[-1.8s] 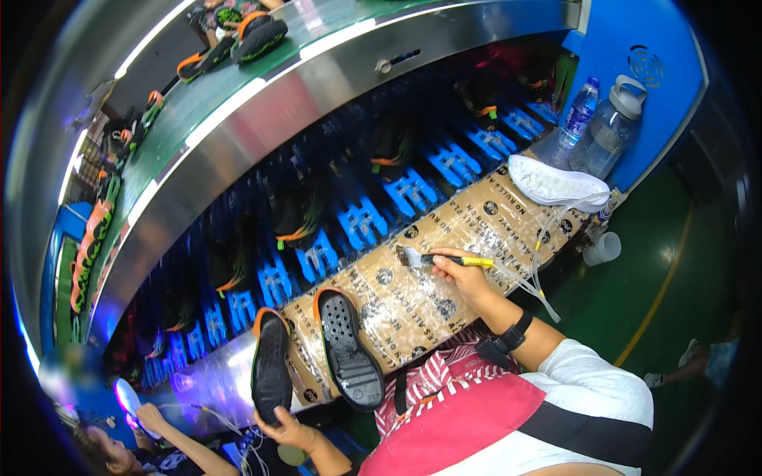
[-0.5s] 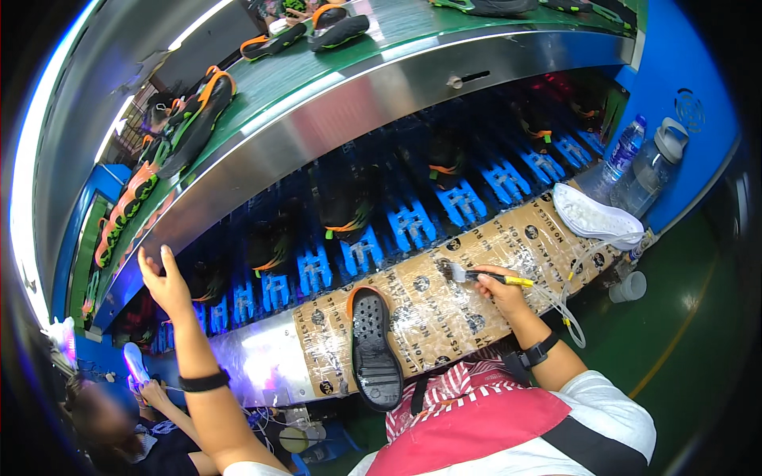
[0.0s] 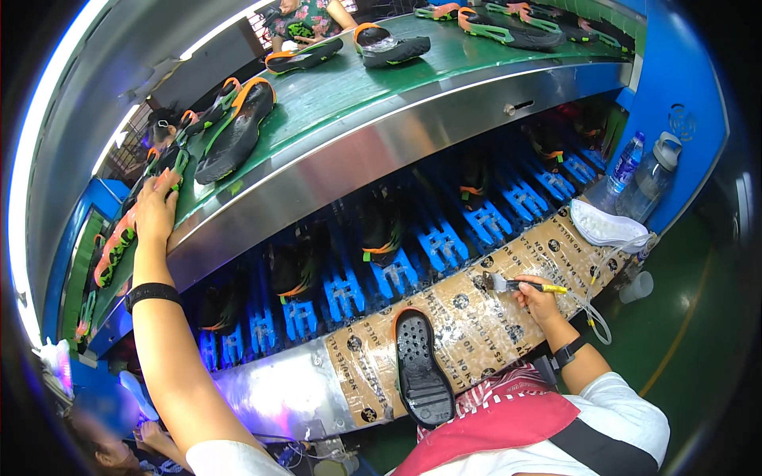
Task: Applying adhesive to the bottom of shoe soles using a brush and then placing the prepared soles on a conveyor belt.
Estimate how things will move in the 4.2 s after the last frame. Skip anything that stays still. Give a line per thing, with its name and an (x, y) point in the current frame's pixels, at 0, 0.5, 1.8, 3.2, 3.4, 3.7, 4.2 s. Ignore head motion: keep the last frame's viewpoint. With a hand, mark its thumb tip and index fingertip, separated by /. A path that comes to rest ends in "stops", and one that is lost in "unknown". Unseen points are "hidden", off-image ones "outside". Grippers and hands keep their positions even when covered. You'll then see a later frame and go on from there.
yellow-handled glue brush with tube: (524, 286) (530, 286) (521, 284) (521, 286) (525, 277) (516, 272) (521, 285)
black sole with orange and green trim: (421, 369) (421, 369) (415, 366) (216, 382) (114, 271) (159, 213) (161, 201)
left hand: (172, 197)/(171, 174) (149, 203)/(141, 202) (452, 418)/(401, 408) outside/(166, 442) (120, 340)/(103, 348) (166, 237)/(118, 260) (158, 232)/(113, 231)
right hand: (521, 285)/(516, 279) (526, 285)/(521, 279) (518, 284)/(511, 277) (515, 286)/(509, 279) (525, 275)/(519, 267) (521, 270)/(515, 262) (518, 284)/(511, 278)

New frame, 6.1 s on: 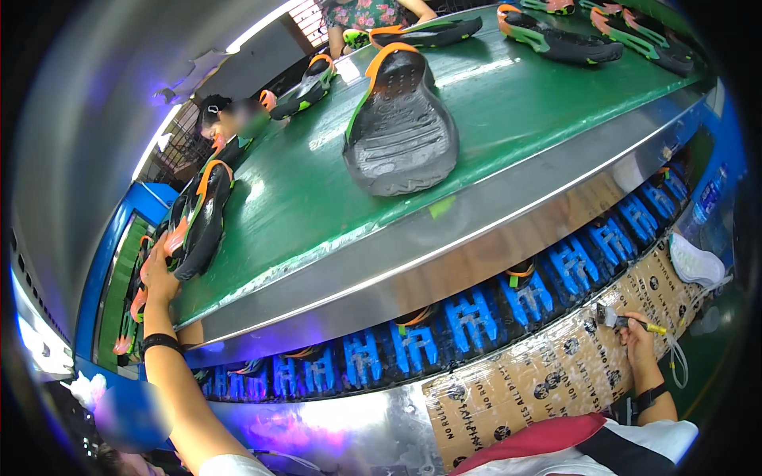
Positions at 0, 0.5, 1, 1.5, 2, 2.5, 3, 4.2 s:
yellow-handled glue brush with tube: (631, 322) (627, 325) (624, 324) (626, 323) (624, 322) (625, 325) (627, 325) (593, 445)
black sole with orange and green trim: (173, 238) (162, 233) (89, 358) (424, 464) (464, 428) (459, 432) (478, 448) (533, 425)
black sole with orange and green trim: hidden hidden (127, 388) (513, 462) outside outside stops
left hand: (183, 264)/(160, 228) (150, 258)/(149, 261) unknown
right hand: (631, 320)/(629, 315) (622, 322)/(618, 316) (622, 323)/(616, 316) (623, 321)/(617, 313) (623, 320)/(616, 313) (622, 323)/(615, 316) (625, 323)/(618, 315) (584, 444)/(590, 433)

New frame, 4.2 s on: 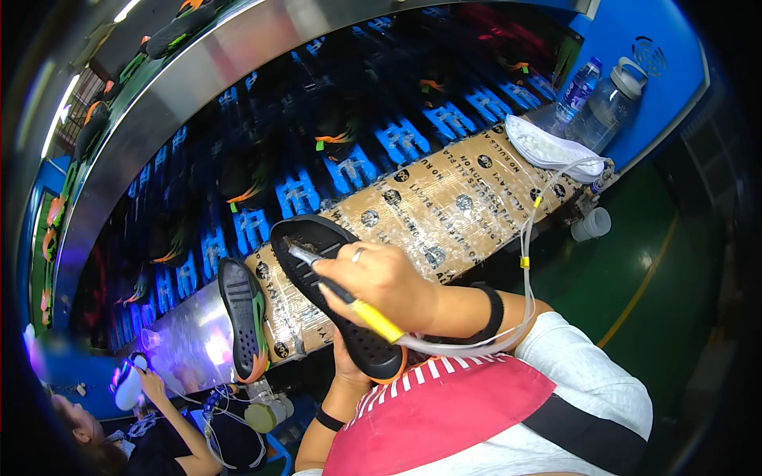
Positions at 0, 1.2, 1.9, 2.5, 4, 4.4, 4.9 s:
yellow-handled glue brush with tube: (345, 295) (342, 351) (355, 354) (364, 359) (371, 343) (395, 290) (389, 282)
black sole with orange and green trim: (333, 292) (269, 286) (238, 297) (275, 278) (344, 285) (252, 295) (310, 306)
left hand: (332, 319)/(360, 299) (285, 331)/(311, 298) (252, 334)/(279, 293) (262, 322)/(287, 295) (301, 307)/(318, 295) (250, 323)/(264, 291) (283, 334)/(316, 301)
right hand: (335, 293)/(328, 275) (335, 355)/(320, 342) (346, 369)/(327, 356) (354, 373)/(336, 366) (365, 363)/(345, 353) (385, 303)/(372, 284) (373, 292)/(363, 278)

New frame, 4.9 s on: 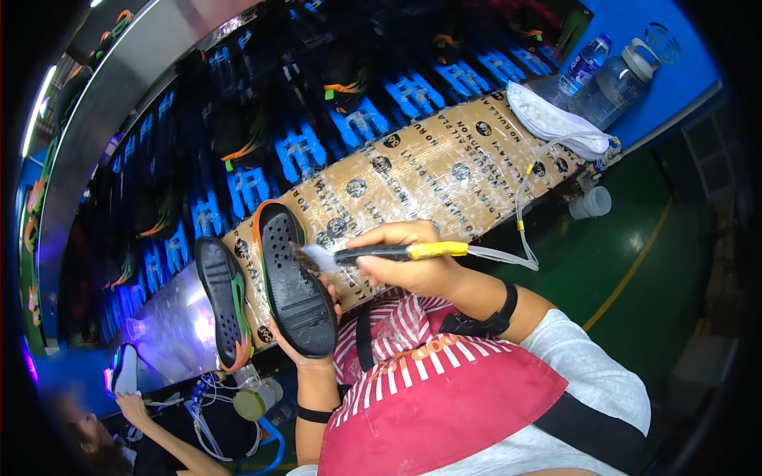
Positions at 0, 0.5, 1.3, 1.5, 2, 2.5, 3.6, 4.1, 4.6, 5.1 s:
yellow-handled glue brush with tube: (381, 253) (326, 242) (315, 250) (296, 287) (306, 303) (320, 347) (362, 353) (366, 359) (374, 354) (362, 281)
black sole with orange and green trim: (294, 281) (329, 280) (312, 276) (307, 267) (272, 263) (238, 270) (266, 252) (332, 284) (324, 299) (323, 295)
left hand: (266, 313)/(300, 275) (293, 319)/(328, 287) (282, 321)/(312, 283) (277, 319)/(302, 279) (265, 311)/(286, 266) (236, 321)/(263, 254) (220, 308)/(262, 257) (278, 283)/(302, 265) (278, 293)/(298, 282) (278, 310)/(307, 289)
right hand: (363, 264)/(351, 249) (311, 245)/(312, 226) (301, 251)/(302, 230) (294, 289)/(289, 271) (297, 317)/(280, 298) (310, 357)/(292, 340) (357, 362)/(333, 361) (365, 356)/(338, 359) (374, 354)/(348, 356) (352, 295)/(343, 281)

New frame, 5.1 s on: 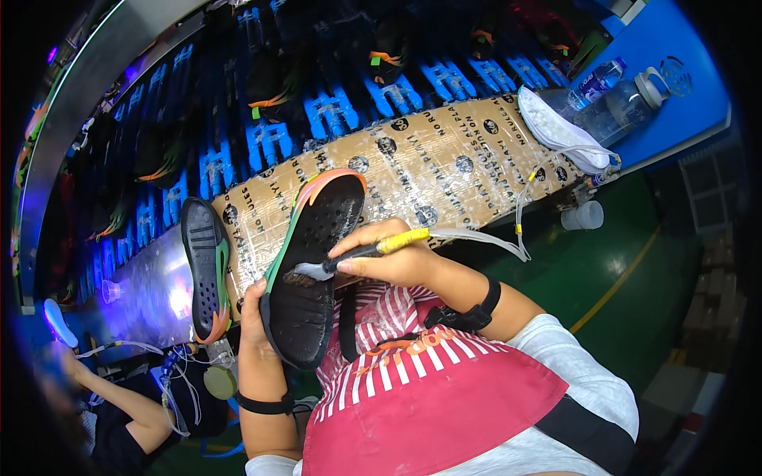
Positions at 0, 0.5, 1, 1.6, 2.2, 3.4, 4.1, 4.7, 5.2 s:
yellow-handled glue brush with tube: (357, 255) (361, 242) (388, 216) (401, 209) (436, 187) (448, 195) (352, 265) (323, 295) (333, 347)
black sole with orange and green trim: (312, 268) (271, 258) (224, 321) stops
black sole with orange and green trim: (206, 270) (206, 270) (206, 270) (209, 252) (295, 227) (278, 270) (308, 261) (307, 259) (269, 243)
left hand: (263, 278)/(296, 260) (241, 281)/(267, 260) (214, 339)/(222, 334) (185, 303)/(204, 285) (241, 293)/(264, 274) (263, 296)/(303, 276) (290, 283)/(323, 253) (288, 291)/(321, 261) (265, 297)/(304, 261)
right hand: (345, 268)/(337, 253) (345, 250)/(335, 231) (372, 224)/(368, 206) (386, 216)/(381, 198) (421, 188)/(416, 174) (440, 193)/(432, 180) (325, 267)/(324, 239) (311, 292)/(303, 270) (319, 337)/(305, 324)

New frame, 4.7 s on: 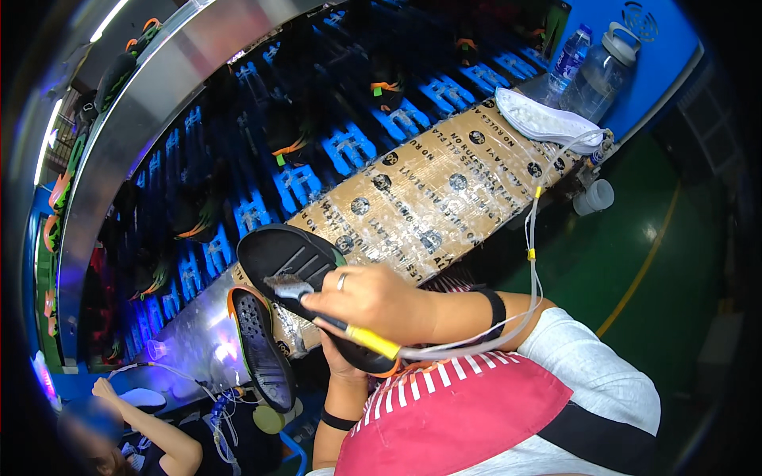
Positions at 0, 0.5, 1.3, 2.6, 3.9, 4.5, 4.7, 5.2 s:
yellow-handled glue brush with tube: (336, 321) (351, 363) (362, 339) (389, 356) (374, 262) (341, 275) (334, 272) (321, 314)
black sole with orange and green trim: (312, 295) (278, 289) (235, 304) (340, 279) (324, 297) (327, 303) (333, 301) (319, 285)
left hand: (315, 323)/(341, 294) (296, 331)/(326, 296) (248, 340)/(271, 292) (297, 311)/(319, 299) (301, 333)/(338, 295) (302, 340)/(329, 307) (302, 339)/(329, 304) (298, 330)/(318, 294)
right hand: (326, 321)/(315, 304) (340, 357)/(325, 347) (355, 366)/(334, 351) (383, 368)/(359, 366) (351, 272)/(344, 259) (320, 284)/(319, 265) (321, 274)/(320, 254) (319, 316)/(308, 294)

